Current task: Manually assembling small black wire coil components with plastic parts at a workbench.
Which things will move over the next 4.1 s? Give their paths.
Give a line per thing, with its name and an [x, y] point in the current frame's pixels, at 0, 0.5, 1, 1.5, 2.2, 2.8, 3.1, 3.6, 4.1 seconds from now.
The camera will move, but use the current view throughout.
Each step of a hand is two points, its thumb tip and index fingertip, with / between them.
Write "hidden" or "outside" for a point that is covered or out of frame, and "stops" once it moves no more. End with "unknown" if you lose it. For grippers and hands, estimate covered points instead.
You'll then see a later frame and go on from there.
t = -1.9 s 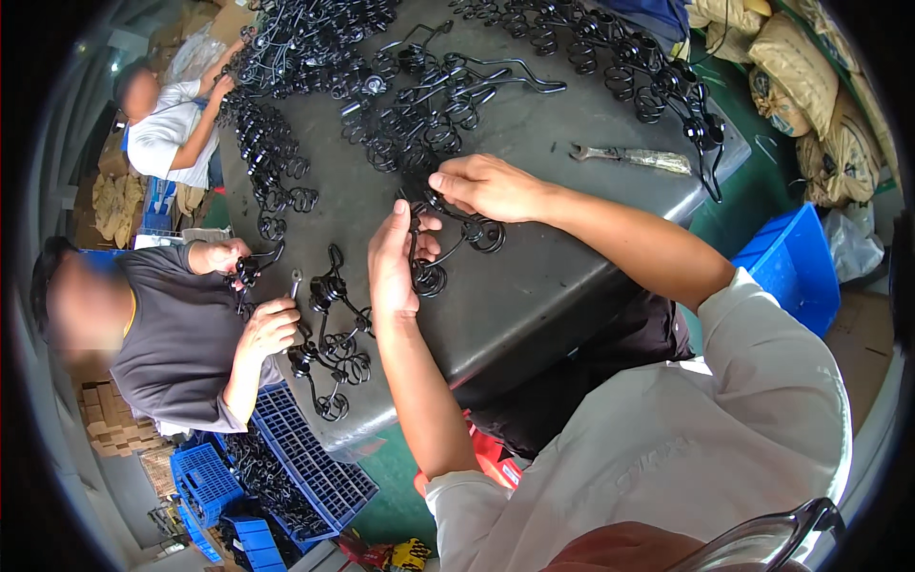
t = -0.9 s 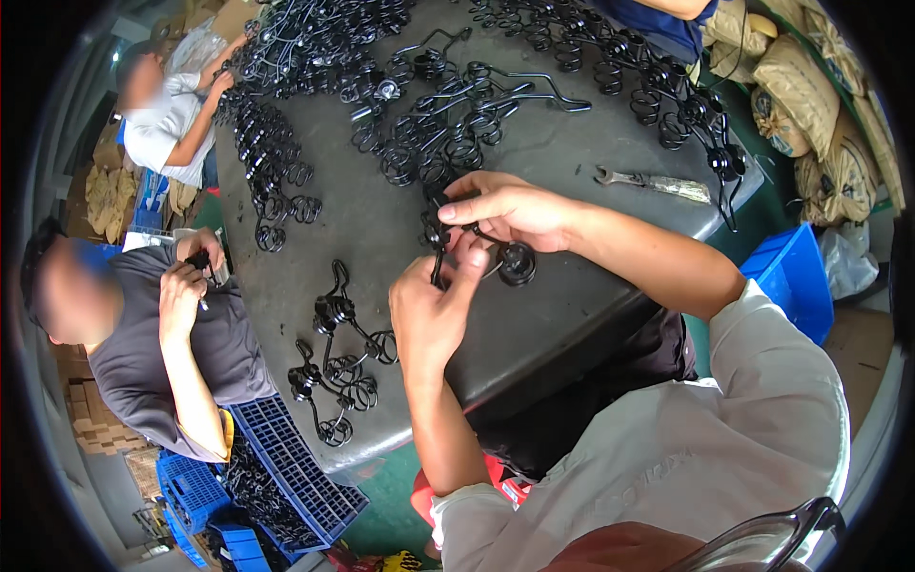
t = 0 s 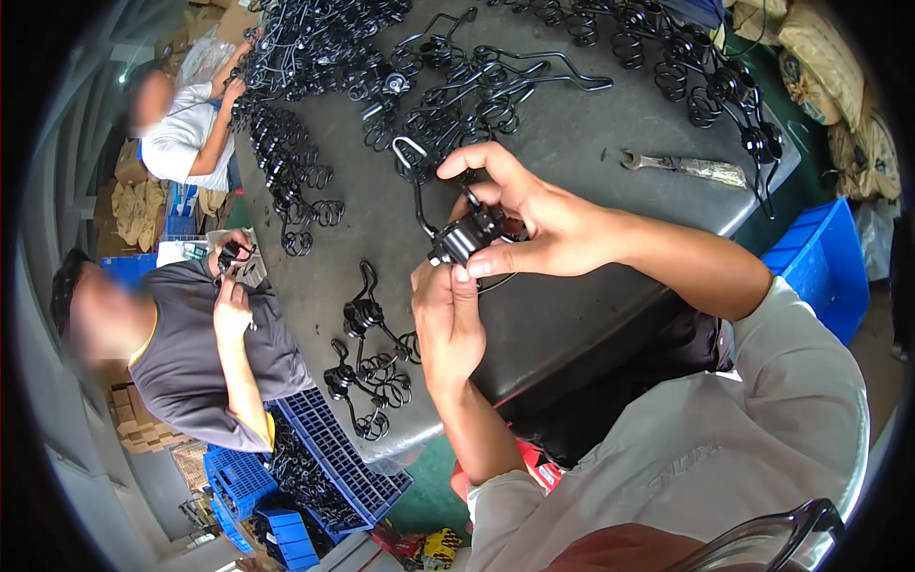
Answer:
left hand: [461, 263]/[469, 264] [443, 264]/[461, 285] [444, 266]/[459, 285] [451, 264]/[465, 283] [452, 266]/[468, 285] [440, 268]/[466, 291] [440, 267]/[465, 290] [442, 263]/[472, 292] [435, 262]/[461, 289]
right hand: [477, 267]/[441, 178] [482, 229]/[467, 184] [483, 215]/[490, 209] [478, 206]/[505, 210] [485, 226]/[505, 213] [481, 231]/[497, 215] [480, 229]/[489, 214] [497, 210]/[485, 205] [484, 248]/[470, 203]

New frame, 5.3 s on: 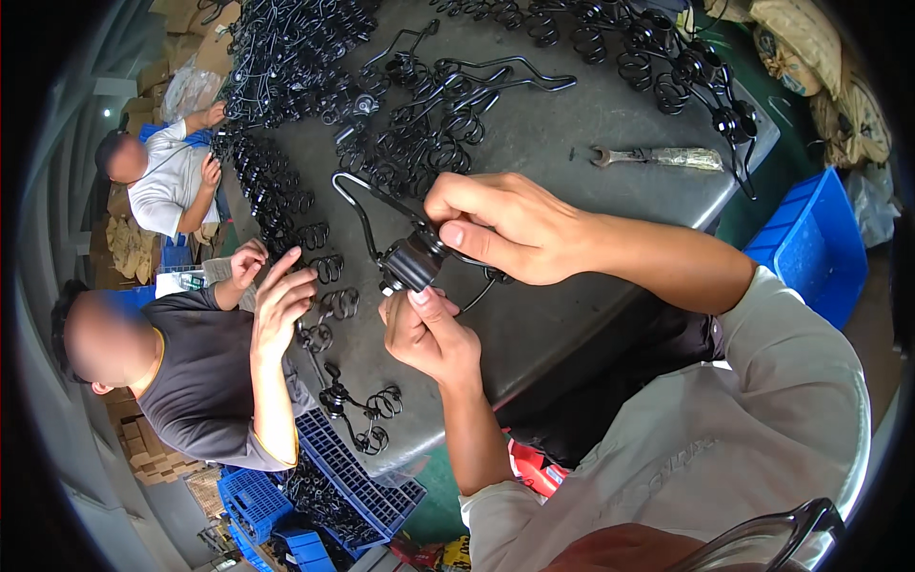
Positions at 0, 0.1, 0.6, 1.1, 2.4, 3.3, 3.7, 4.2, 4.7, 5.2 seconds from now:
black wire frame with two coil springs and a clamp: [422, 257] [421, 258] [411, 248] [383, 255] [406, 226] [390, 224] [370, 236] [422, 252] [440, 260] [457, 273]
open-end wrench with wrapped handle: [658, 156] [658, 156] [658, 156] [634, 133] [400, 175] [398, 188] [400, 174] [420, 192] [445, 199] [469, 213]
left hand: [416, 285]/[445, 307] [417, 285]/[446, 306] [403, 280]/[440, 300] [374, 297]/[425, 303] [368, 239]/[402, 290] [354, 235]/[396, 282] [347, 243]/[371, 293] [390, 252]/[394, 311] [410, 256]/[397, 310] [421, 264]/[407, 317]
right hand: [442, 234]/[461, 228] [443, 237]/[461, 225] [491, 139]/[514, 138] [622, 146]/[623, 131] [436, 176]/[406, 162] [424, 198]/[395, 179] [431, 175]/[398, 160] [464, 189]/[430, 187] [485, 191]/[447, 198] [500, 207]/[468, 217]

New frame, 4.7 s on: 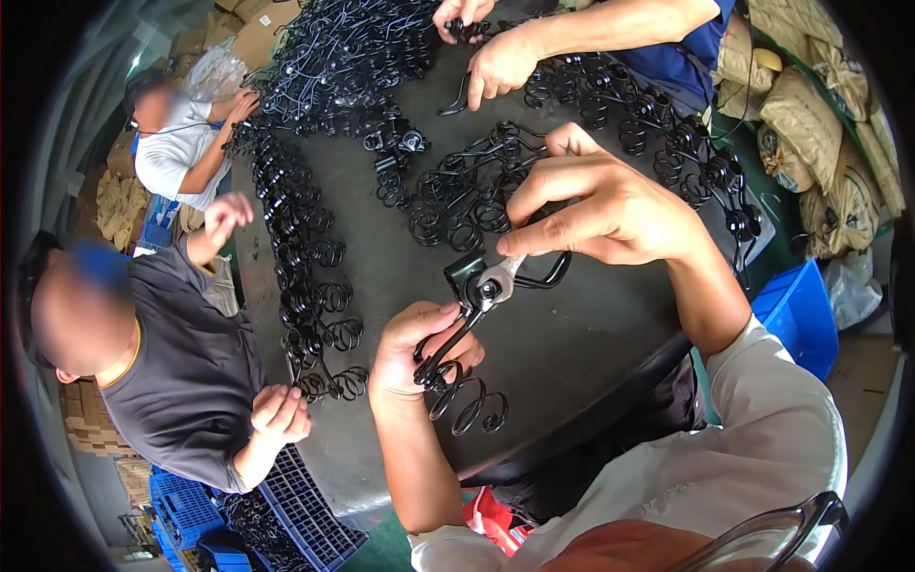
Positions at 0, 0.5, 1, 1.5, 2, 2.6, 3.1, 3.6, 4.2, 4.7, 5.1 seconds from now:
black wire frame with two coil springs and a clamp: [473, 312] [490, 326] [482, 318] [441, 265] [373, 251] [472, 263] [480, 264] [478, 253] [484, 282] [458, 290] [455, 270]
open-end wrench with wrapped handle: [518, 255] [533, 272] [523, 265] [487, 231] [549, 237] [599, 213] stops
left hand: [446, 302]/[418, 353] [459, 311]/[430, 361] [452, 303]/[425, 355] [407, 269]/[424, 320] [358, 284]/[401, 311] [463, 291]/[453, 315] [468, 290]/[457, 314] [472, 278]/[462, 316] [463, 300]/[447, 322] [452, 313]/[437, 322] [429, 302]/[466, 333]
right hand: [548, 255]/[515, 254] [556, 272]/[529, 276] [546, 271]/[518, 261] [496, 243]/[493, 229] [556, 237]/[546, 230] [499, 262]/[458, 229] [504, 318]/[470, 199] [501, 293]/[473, 241] [521, 321]/[506, 269] [517, 341]/[500, 277] [489, 296]/[465, 230]

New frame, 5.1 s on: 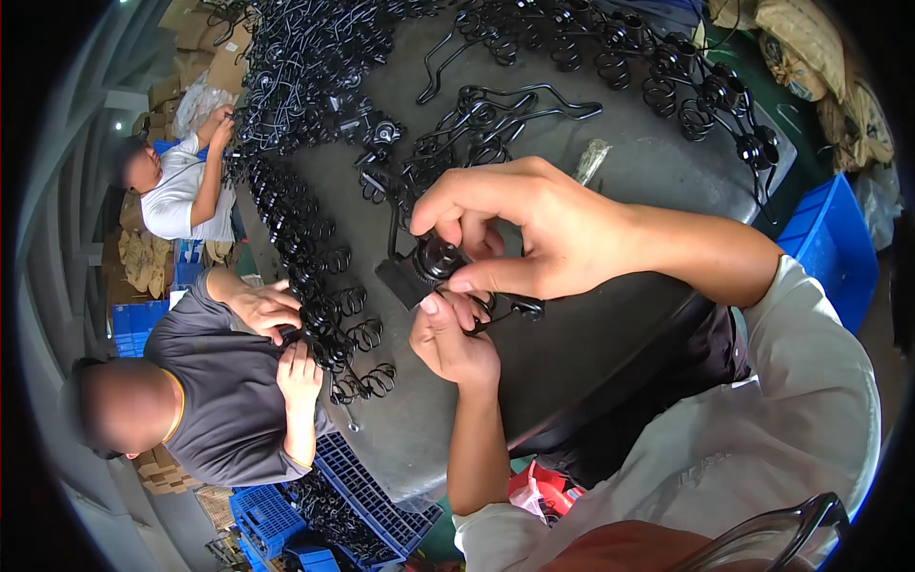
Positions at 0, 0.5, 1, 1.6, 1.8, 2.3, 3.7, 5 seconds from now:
black wire frame with two coil springs and a clamp: [435, 267] [421, 276] [444, 348] [431, 349] [432, 343] [342, 431] [362, 410] [370, 409]
left hand: [417, 303]/[467, 322] [419, 299]/[440, 310] [411, 362]/[438, 389] [450, 350]/[383, 379] [485, 335]/[392, 363] [387, 426]/[315, 453] [380, 405]/[332, 410] [387, 405]/[351, 413]
right hand: [469, 290]/[424, 232] [462, 269]/[439, 232] [477, 275]/[432, 233] [478, 258]/[446, 236] [472, 266]/[450, 242] [476, 267]/[460, 251] [482, 266]/[464, 249] [484, 269]/[470, 253]

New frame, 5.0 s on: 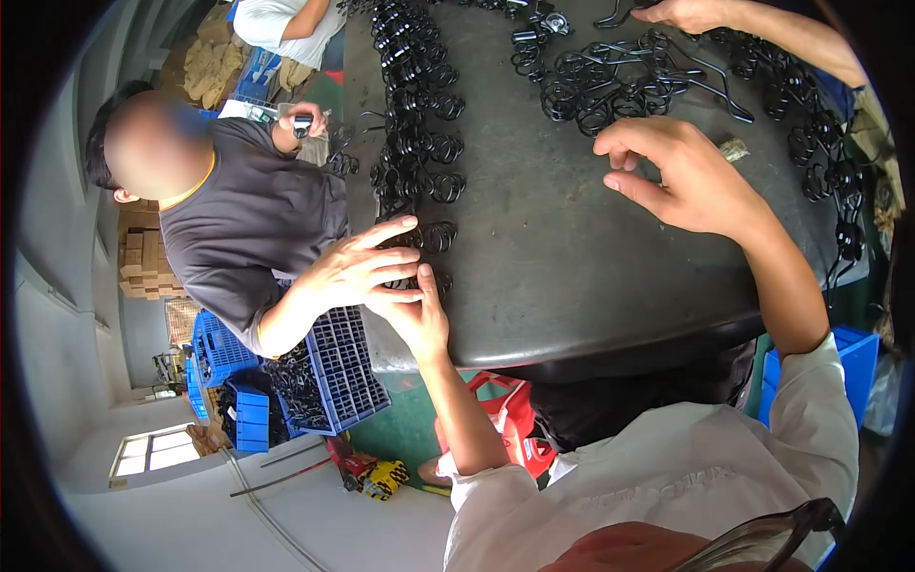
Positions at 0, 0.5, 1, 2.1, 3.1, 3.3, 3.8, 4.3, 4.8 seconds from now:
black wire frame with two coil springs and a clamp: [406, 263] [399, 247] [402, 253] [389, 259] [494, 235] [531, 210] [546, 218] [549, 213] [545, 220]
left hand: [427, 266]/[384, 259] [414, 259]/[366, 252] [372, 260]/[353, 241] [361, 259]/[354, 231] [455, 241]/[436, 221] [500, 212]/[483, 194] [517, 226]/[517, 190] [521, 220]/[513, 180] [546, 253]/[546, 259]
right hand: [617, 176]/[616, 153] [616, 179]/[616, 156] [619, 181]/[618, 159] [618, 184]/[628, 164] [565, 298]/[532, 210] [566, 284]/[545, 197] [590, 262]/[577, 227] [586, 240]/[582, 225] [573, 261]/[565, 244]

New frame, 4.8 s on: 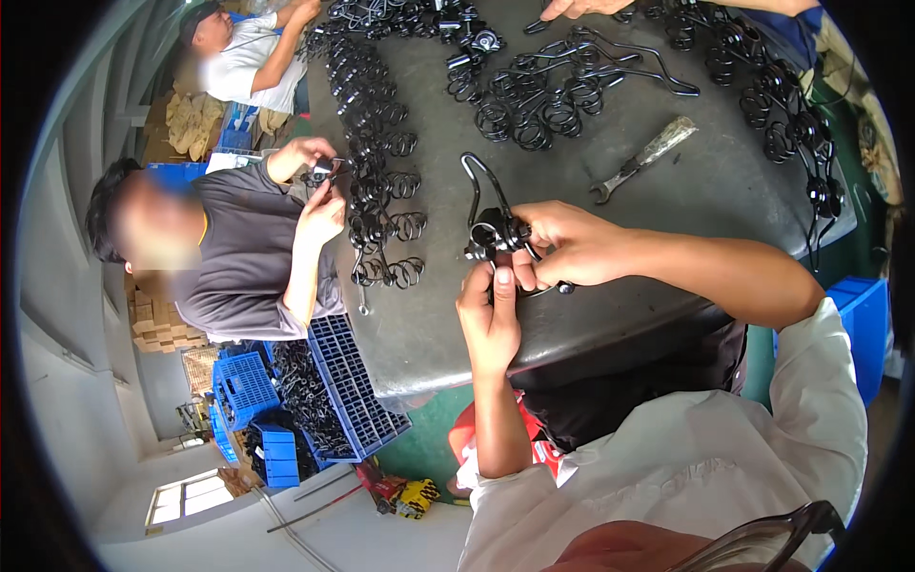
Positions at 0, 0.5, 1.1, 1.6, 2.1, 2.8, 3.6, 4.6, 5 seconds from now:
black wire frame with two coil springs and a clamp: [500, 239] [500, 247] [403, 306] [382, 321] [379, 309] [382, 289] stops
left hand: [506, 270]/[511, 274] [498, 274]/[512, 286] [395, 326]/[417, 325] [366, 335]/[388, 333] [361, 316]/[383, 317] [364, 292]/[379, 295] [401, 308]/[339, 307] [588, 207]/[573, 214] [587, 204]/[572, 213]
right hand: [528, 275]/[518, 260] [530, 284]/[519, 268] [516, 296]/[482, 246] [522, 289]/[486, 240] [522, 287]/[489, 238] [526, 291]/[493, 246] [528, 272]/[505, 249] [599, 59]/[597, 60] [643, 6]/[647, 11]

